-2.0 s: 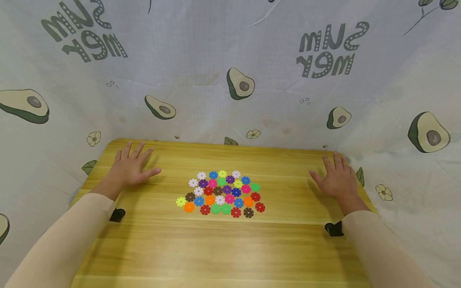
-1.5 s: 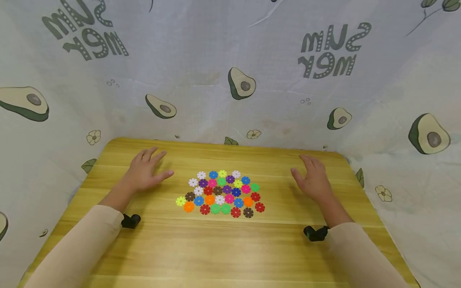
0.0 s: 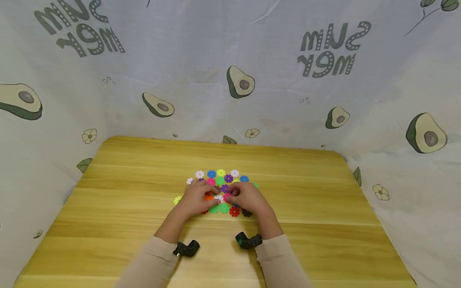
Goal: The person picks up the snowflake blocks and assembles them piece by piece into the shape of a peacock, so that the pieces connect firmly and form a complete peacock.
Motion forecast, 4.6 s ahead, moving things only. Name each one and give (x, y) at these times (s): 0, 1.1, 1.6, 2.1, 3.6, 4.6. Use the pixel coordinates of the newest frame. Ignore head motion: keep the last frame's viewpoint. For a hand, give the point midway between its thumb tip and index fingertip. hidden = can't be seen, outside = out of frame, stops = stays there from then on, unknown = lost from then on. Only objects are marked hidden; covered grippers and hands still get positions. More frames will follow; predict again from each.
white snowflake block: (218, 198) (218, 196) (215, 183) (216, 183) (213, 182) (217, 185)
pink snowflake block: (227, 197) (227, 194) (224, 185) (223, 184) (217, 178) (217, 180)
dark blue snowflake block: hidden hidden hidden hidden (235, 190) (223, 182)
left hand: (226, 200) (226, 197) (224, 187) stops
right hand: (234, 197) (236, 196) (235, 187) (232, 187) (243, 191) (232, 183)

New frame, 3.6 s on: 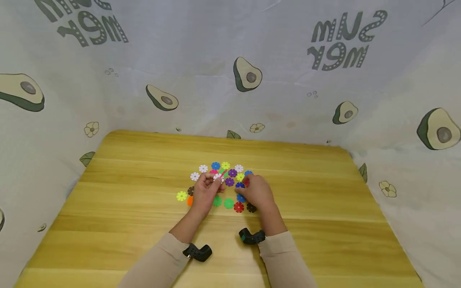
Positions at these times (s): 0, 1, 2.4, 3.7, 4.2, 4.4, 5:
dark blue snowflake block: (240, 186) (228, 178) (222, 171) stops
right hand: (248, 187) (238, 179) (239, 178) (240, 175) (251, 177) (248, 178) (245, 176)

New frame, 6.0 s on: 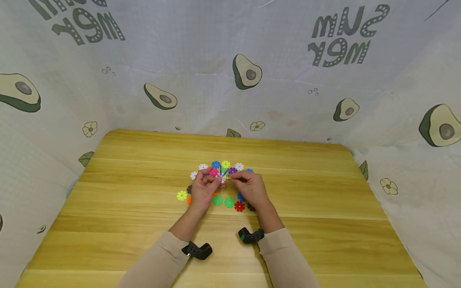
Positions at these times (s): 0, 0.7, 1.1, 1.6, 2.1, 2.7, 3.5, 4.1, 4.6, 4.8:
blue snowflake block: (249, 170) (249, 170) (249, 174) (236, 173) (233, 177) (232, 178) (228, 179) (227, 187) stops
purple snowflake block: (233, 170) (233, 170) (233, 170) (233, 170) (233, 170) (233, 170) (239, 178) (236, 168) (230, 171) (229, 174)
right hand: (238, 180) (260, 172) (257, 174) (245, 176) (241, 179) (240, 179) (243, 178) (245, 170) (240, 170) (239, 171)

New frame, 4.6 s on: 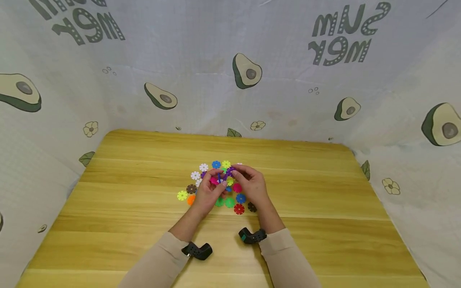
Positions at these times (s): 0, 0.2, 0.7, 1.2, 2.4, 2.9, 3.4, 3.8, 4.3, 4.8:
yellow snowflake block: (230, 182) (229, 183) (229, 183) (230, 182) (226, 178) (226, 180) (225, 176) stops
blue snowflake block: (228, 189) (228, 189) (228, 191) (229, 189) (230, 184) (229, 186) (229, 181) stops
purple snowflake block: (230, 171) (229, 173) (228, 175) (228, 173) (222, 170) (221, 172) (218, 169) stops
pink snowflake block: (237, 188) (237, 188) (237, 188) (237, 188) (234, 173) (230, 176) (229, 170) (230, 169) (227, 169) (226, 168)
green snowflake block: hidden hidden hidden hidden (247, 190) (247, 190) (247, 190) (247, 189) (240, 175) (235, 176)
right hand: (240, 170) (239, 171) (238, 172) (241, 172) (244, 173) (239, 176) (252, 180) (254, 190) (250, 174) (246, 176)

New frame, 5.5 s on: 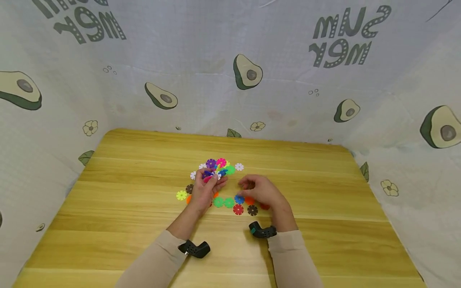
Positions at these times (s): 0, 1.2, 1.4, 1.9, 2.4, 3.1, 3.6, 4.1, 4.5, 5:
white snowflake block: (218, 175) (221, 178) (222, 181) (220, 181) (220, 184) hidden hidden hidden (225, 187) (225, 188)
pink snowflake block: (207, 179) (216, 172) (217, 172) (220, 175) (220, 178) (221, 178) (219, 171) (225, 176) (231, 182) (232, 183)
dark blue snowflake block: (208, 174) (220, 172) (223, 172) (225, 176) hidden hidden hidden hidden hidden hidden
purple snowflake block: (213, 170) (226, 172) (228, 176) (228, 181) hidden hidden hidden hidden hidden hidden
yellow snowflake block: (219, 169) (229, 177) (229, 182) (226, 188) (227, 192) (227, 193) (221, 189) (225, 191) (228, 197) (228, 198)
blue snowflake block: (223, 172) (226, 182) (225, 187) (221, 191) hidden hidden hidden hidden hidden hidden
purple snowflake block: (211, 163) (229, 165) (233, 171) (234, 182) (235, 186) (236, 186) (231, 182) (237, 188) (240, 196) (240, 198)
pink snowflake block: (221, 162) (235, 175) (235, 182) (232, 193) (232, 195) (233, 197) (227, 193) (230, 197) (230, 203) (230, 205)
green snowflake block: (230, 170) (233, 187) (228, 193) (224, 196) (223, 198) (221, 200) (217, 197) (220, 199) hidden hidden
blue snowflake block: (239, 199) (243, 185) (243, 174) (235, 170) (231, 175) (231, 177) (228, 172) (236, 177) (242, 185) (242, 188)
red snowflake block: hidden hidden hidden hidden hidden hidden (258, 196) (254, 182) (242, 172) (237, 176)
left hand: (223, 173) (228, 174) (228, 174) (230, 173) (235, 181) (235, 181) (228, 171) (234, 179) (241, 185) (242, 186)
right hand: (246, 189) (248, 187) (249, 176) (243, 169) (240, 173) (243, 173) (267, 192) (264, 185) (252, 173) (245, 174)

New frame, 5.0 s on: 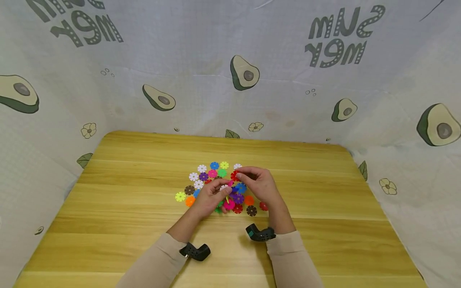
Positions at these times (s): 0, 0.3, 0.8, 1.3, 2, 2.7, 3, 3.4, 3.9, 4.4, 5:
pink snowflake block: (230, 183) (230, 183) (230, 183) (220, 177) hidden hidden hidden hidden hidden hidden hidden
yellow snowflake block: (227, 198) (227, 198) (227, 199) (225, 193) (227, 188) (225, 188) (225, 187) (225, 188) (225, 188) (225, 189) (214, 171)
purple snowflake block: (238, 198) (238, 198) (238, 199) (234, 187) (229, 177) (230, 178) (229, 179) (229, 180) (229, 180) (229, 180) (209, 162)
pink snowflake block: (229, 205) (229, 205) (229, 206) (229, 196) (233, 187) (233, 189) (232, 190) (232, 190) (232, 190) (232, 190) (218, 168)
green snowflake block: hidden hidden hidden (218, 201) (228, 198) (226, 201) (226, 201) (225, 201) (225, 202) (227, 202) (222, 180)
blue snowflake block: (241, 188) (241, 188) (239, 189) (230, 176) (219, 172) (219, 173) (219, 172) (219, 172) (219, 173) (220, 175) (198, 166)
red snowflake block: (236, 176) (235, 177) (232, 178) (220, 170) (209, 176) (209, 175) (209, 175) (208, 175) (209, 175) (208, 176) (192, 175)
white snowflake block: (238, 166) (238, 166) (238, 166) (238, 166) (241, 177) (238, 172) (238, 173) (236, 175) (236, 176) (234, 174) (210, 155)
left hand: (240, 186) (240, 186) (240, 187) (233, 182) (230, 182) (232, 180) (232, 179) (232, 180) (233, 181) (234, 182) (217, 170)
right hand: (244, 174) (243, 175) (241, 176) (252, 167) (248, 177) (249, 171) (248, 172) (246, 173) (245, 174) (243, 172) (225, 190)

